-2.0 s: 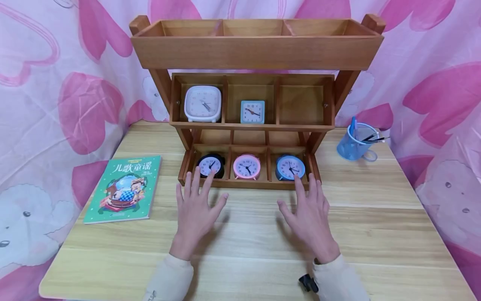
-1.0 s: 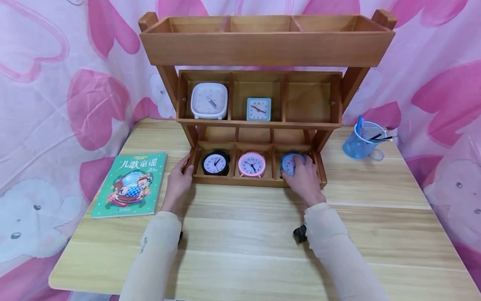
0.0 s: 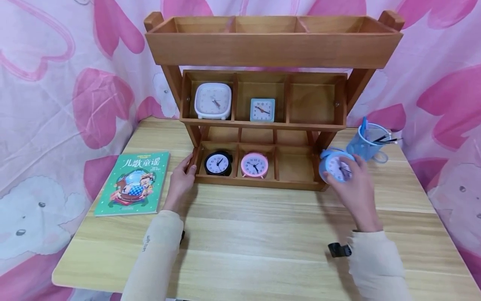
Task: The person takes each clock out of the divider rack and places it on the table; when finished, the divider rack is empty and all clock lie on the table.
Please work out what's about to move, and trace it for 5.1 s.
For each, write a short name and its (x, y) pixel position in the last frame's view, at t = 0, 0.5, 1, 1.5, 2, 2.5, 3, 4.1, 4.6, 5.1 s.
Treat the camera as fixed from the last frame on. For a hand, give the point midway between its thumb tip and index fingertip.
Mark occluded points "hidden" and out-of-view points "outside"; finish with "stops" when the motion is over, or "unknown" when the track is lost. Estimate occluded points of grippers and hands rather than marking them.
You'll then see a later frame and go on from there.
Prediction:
round blue alarm clock: (337, 167) (349, 180) (353, 182) stops
round pink alarm clock: (254, 165) (254, 165) (254, 165) (254, 165) (253, 164) (255, 160) (306, 161) (390, 194) stops
right hand: (335, 165) (350, 178) (332, 166) (254, 166) (249, 166) (252, 162) (306, 162) (395, 189) (292, 163) (217, 163)

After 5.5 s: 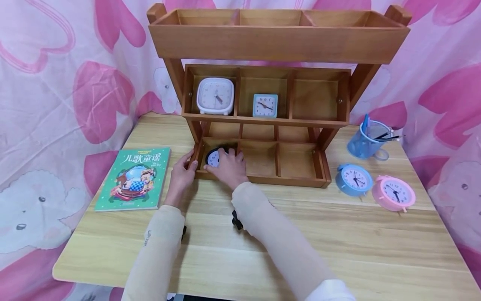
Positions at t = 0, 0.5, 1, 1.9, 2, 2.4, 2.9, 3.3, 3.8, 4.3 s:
round black alarm clock: (218, 158) (219, 156) (222, 148) (354, 209) (355, 211) stops
right hand: (212, 158) (213, 157) (220, 148) (354, 207) (356, 210) (357, 210) (322, 141) (278, 98) (271, 100) (272, 95)

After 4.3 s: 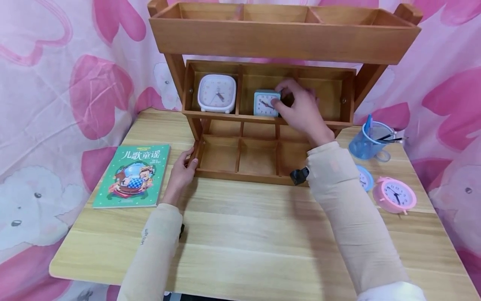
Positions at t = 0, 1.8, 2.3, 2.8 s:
small square teal clock: (267, 103) (394, 228) stops
right hand: (275, 93) (412, 221) (343, 161) (241, 102)

